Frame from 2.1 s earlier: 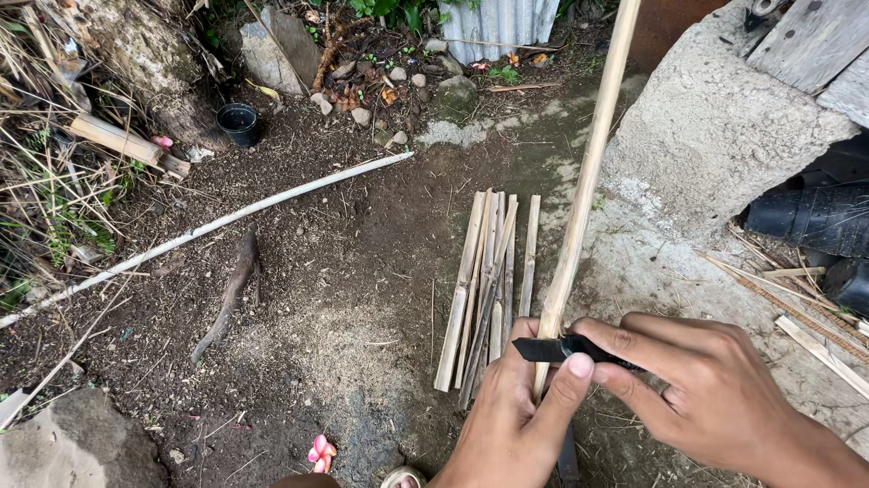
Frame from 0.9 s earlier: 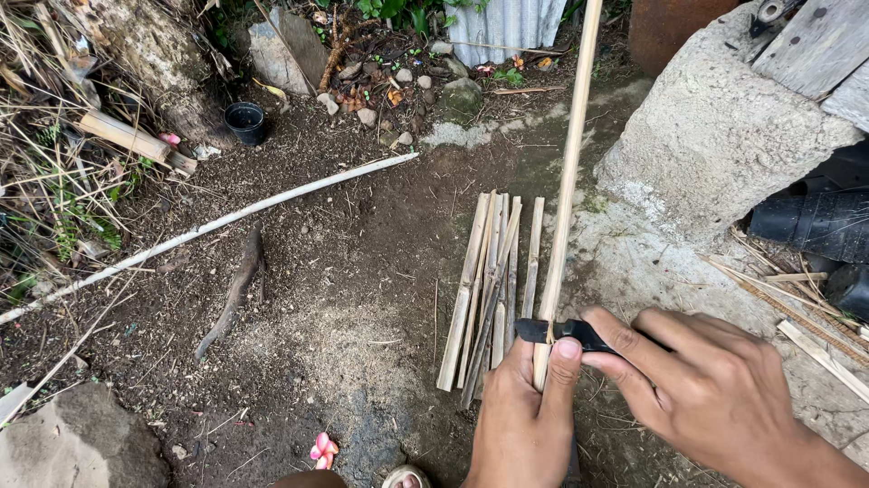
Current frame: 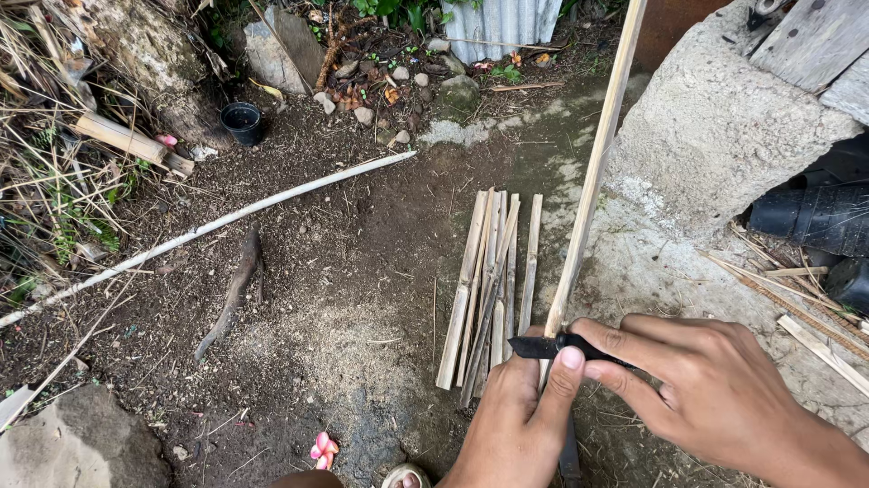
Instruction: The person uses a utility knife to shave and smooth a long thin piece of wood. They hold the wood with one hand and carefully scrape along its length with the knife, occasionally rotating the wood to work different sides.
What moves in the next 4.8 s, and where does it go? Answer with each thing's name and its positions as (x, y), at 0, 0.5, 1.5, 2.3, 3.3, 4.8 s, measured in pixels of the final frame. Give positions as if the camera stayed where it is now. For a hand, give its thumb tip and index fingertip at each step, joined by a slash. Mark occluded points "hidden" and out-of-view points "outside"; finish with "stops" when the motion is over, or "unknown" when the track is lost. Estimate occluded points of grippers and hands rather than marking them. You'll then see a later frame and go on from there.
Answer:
wide pale bamboo strip: (592, 183) (589, 188) (560, 209) (571, 215) (612, 319) (603, 205)
black utility knife: (577, 348) (592, 331) (570, 361) (573, 331) (744, 221) (609, 339)
left hand: (573, 347)/(575, 341) (590, 337)/(583, 355) (530, 370)/(552, 361) (557, 355)/(566, 364) (548, 458)/(562, 461) (627, 331)/(615, 325)
right hand: (601, 374)/(582, 323) (613, 363)/(608, 312) (591, 385)/(581, 334) (594, 362)/(596, 316) (710, 244)/(724, 233) (626, 352)/(612, 313)

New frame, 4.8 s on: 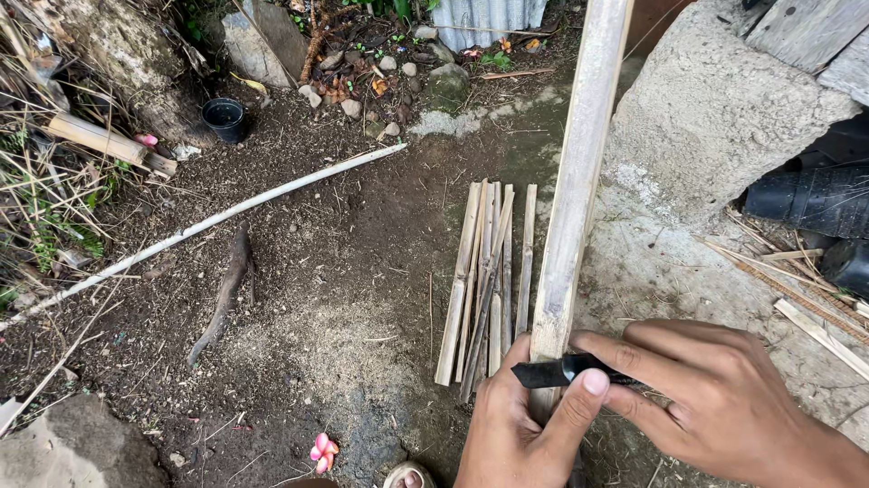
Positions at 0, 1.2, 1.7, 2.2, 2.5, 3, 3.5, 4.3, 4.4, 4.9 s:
wide pale bamboo strip: (573, 197) (538, 201) (539, 195) (517, 205) (508, 212) (528, 207) (548, 201) (548, 223) (552, 229) (613, 249)
black utility knife: (581, 370) (571, 358) (585, 339) (581, 308) (574, 326) (587, 330) (586, 305) (602, 271) (602, 277) (685, 218)
left hand: (599, 372)/(587, 356) (571, 365)/(568, 356) (584, 349)/(578, 356) (543, 351)/(541, 370) (524, 361)/(535, 364) (544, 364)/(549, 363) (553, 347)/(553, 354) (549, 347)/(546, 339) (554, 349)/(554, 354) (599, 366)/(592, 371)
right hand: (603, 388)/(586, 336) (598, 381)/(583, 332) (608, 364)/(609, 317) (578, 326)/(598, 292) (569, 345)/(582, 303) (591, 353)/(594, 312) (586, 325)/(595, 292) (605, 289)/(616, 260) (607, 295)/(615, 265) (685, 234)/(698, 209)

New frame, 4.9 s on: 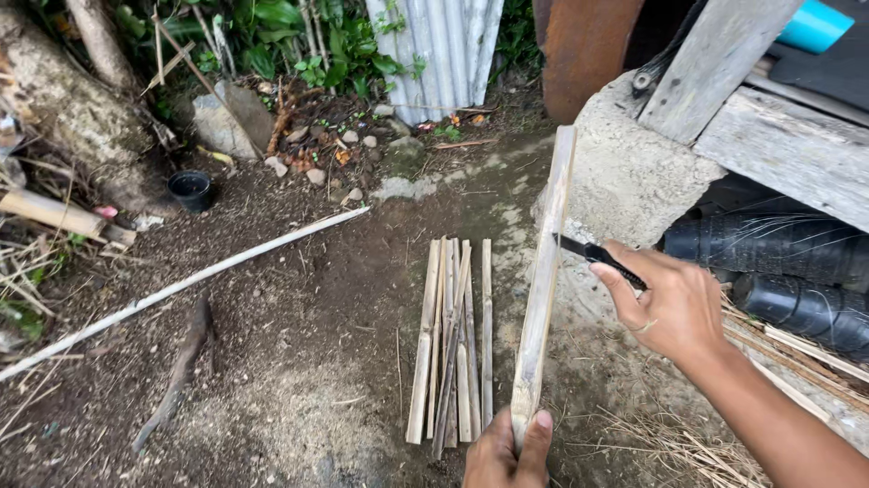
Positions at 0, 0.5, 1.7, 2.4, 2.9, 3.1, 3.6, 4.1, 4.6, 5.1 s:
wide pale bamboo strip: (542, 291) (570, 322) (509, 239) (483, 253) (476, 257) (477, 254) (508, 259) (500, 257) (470, 265) (480, 260)
black utility knife: (599, 256) (643, 240) (538, 385) (517, 376) (527, 361) (559, 350) (538, 390) (531, 379) (519, 372) (519, 383)
left hand: (540, 413)/(537, 420) (557, 431)/(536, 417) (537, 393)/(521, 389) (511, 380)/(514, 388) (504, 392)/(508, 418) (504, 398)/(504, 397) (535, 404)/(530, 388) (522, 380)/(523, 393) (498, 389)/(504, 386) (509, 388)/(513, 383)
right hand: (599, 271)/(609, 248) (627, 258)/(636, 238) (548, 404)/(540, 358) (527, 394)/(528, 352) (542, 373)/(548, 333) (554, 364)/(558, 326) (555, 410)/(539, 363) (543, 398)/(536, 356) (520, 390)/(522, 353) (536, 403)/(525, 359)

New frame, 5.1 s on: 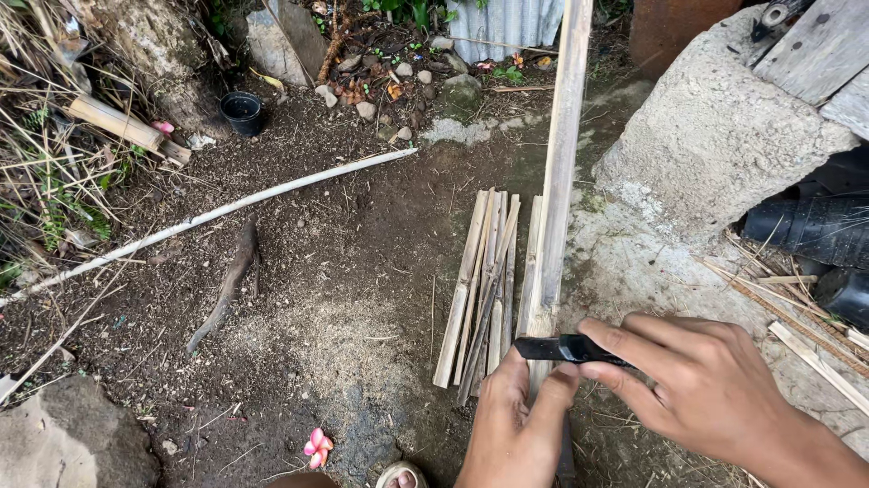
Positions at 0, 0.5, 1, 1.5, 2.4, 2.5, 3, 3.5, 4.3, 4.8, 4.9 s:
wide pale bamboo strip: (557, 190) (573, 189) (569, 186) (552, 188) (585, 193) (585, 193) (585, 195) (553, 218) (535, 333) (590, 275) (588, 262)
black utility knife: (578, 350) (584, 330) (575, 344) (589, 336) (580, 338) (578, 337) (582, 333) (662, 307) (754, 381) (810, 328) (701, 336)
left hand: (574, 355)/(577, 350) (574, 333)/(571, 377) (574, 344)/(572, 365) (578, 338)/(581, 367) (575, 349)/(575, 387) (576, 350)/(585, 385) (568, 350)/(579, 371) (543, 345)/(587, 362) (675, 409)/(604, 348) (600, 325)/(615, 317) (602, 324)/(623, 329)
right hand: (598, 376)/(589, 323) (596, 359)/(594, 308) (590, 369)/(583, 318) (593, 364)/(601, 314) (598, 371)/(604, 320) (598, 371)/(604, 320) (599, 372)/(602, 320) (645, 339)/(620, 330) (704, 410)/(714, 401) (753, 354)/(752, 313) (703, 352)/(684, 302)

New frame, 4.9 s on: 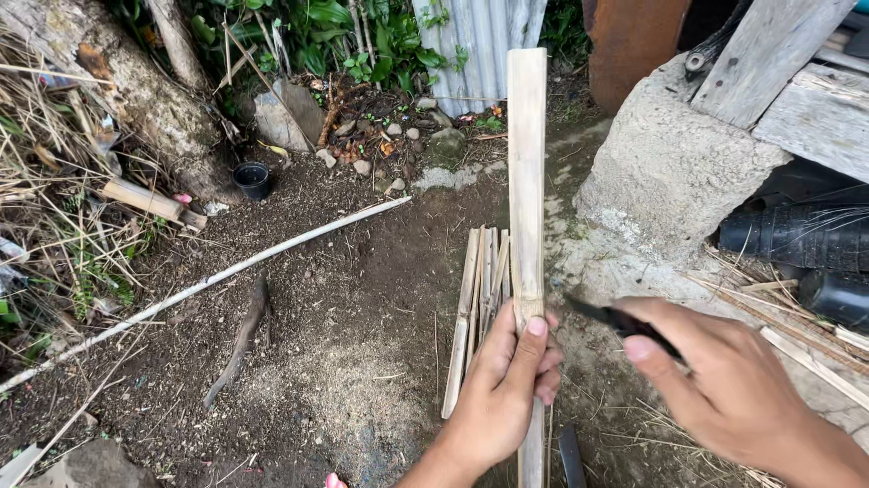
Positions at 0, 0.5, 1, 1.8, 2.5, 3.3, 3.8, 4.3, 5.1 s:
wide pale bamboo strip: (527, 271) (557, 267) (538, 253) (548, 252) (549, 242) (561, 242) (558, 245) (562, 242) (569, 231)
black utility knife: (627, 324) (587, 320) (590, 290) (583, 296) (584, 309) (576, 308) (599, 282) (620, 300) (603, 321)
left hand: (541, 319)/(562, 324) (581, 319)/(579, 323) (573, 297)/(575, 324) (574, 298)/(579, 312) (569, 298)/(570, 313) (571, 311)/(556, 317) (584, 306)/(566, 321) (568, 321)/(568, 326) (565, 305)/(571, 308)
right hand: (629, 337)/(613, 298) (601, 345)/(578, 291) (598, 312)/(583, 265) (595, 314)/(578, 268) (591, 320)/(575, 280) (590, 332)/(576, 289) (603, 303)/(609, 263) (607, 311)/(608, 290) (599, 336)/(589, 304)

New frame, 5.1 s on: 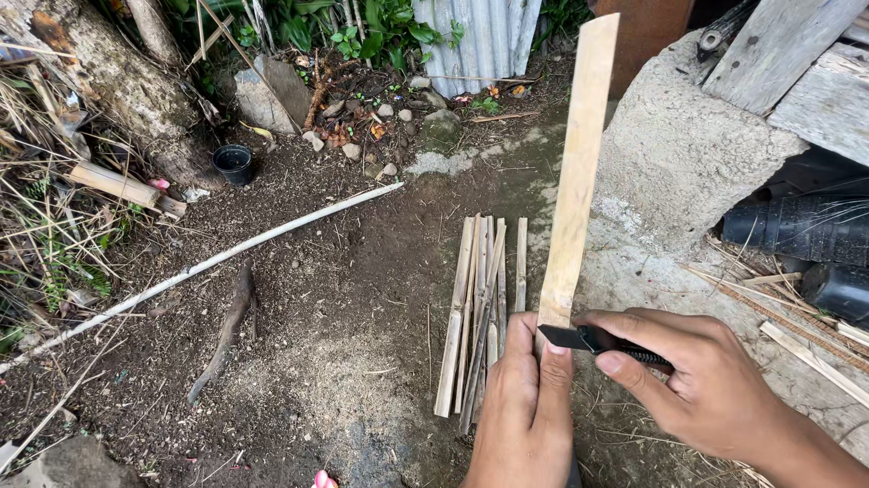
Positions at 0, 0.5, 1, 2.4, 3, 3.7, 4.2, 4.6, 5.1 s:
wide pale bamboo strip: (566, 244) (563, 246) (560, 241) (560, 236) (561, 237) (572, 239) (558, 254) (561, 253) (591, 299)
black utility knife: (603, 343) (598, 349) (582, 337) (589, 322) (653, 279) (584, 332) (597, 317) (607, 294) (661, 234)
left hand: (560, 334)/(566, 334) (554, 336)/(560, 341) (584, 336)/(554, 329) (572, 322)/(554, 336) (572, 331)/(558, 341) (573, 337)/(558, 342) (584, 320)/(573, 360) (597, 323)/(586, 360) (599, 368)/(588, 389)
right hand: (598, 361)/(587, 322) (593, 367)/(578, 322) (590, 357)/(589, 309) (594, 339)/(604, 300) (636, 294)/(647, 253) (596, 356)/(595, 309) (601, 335)/(603, 292) (616, 303)/(631, 261) (654, 257)/(670, 228)

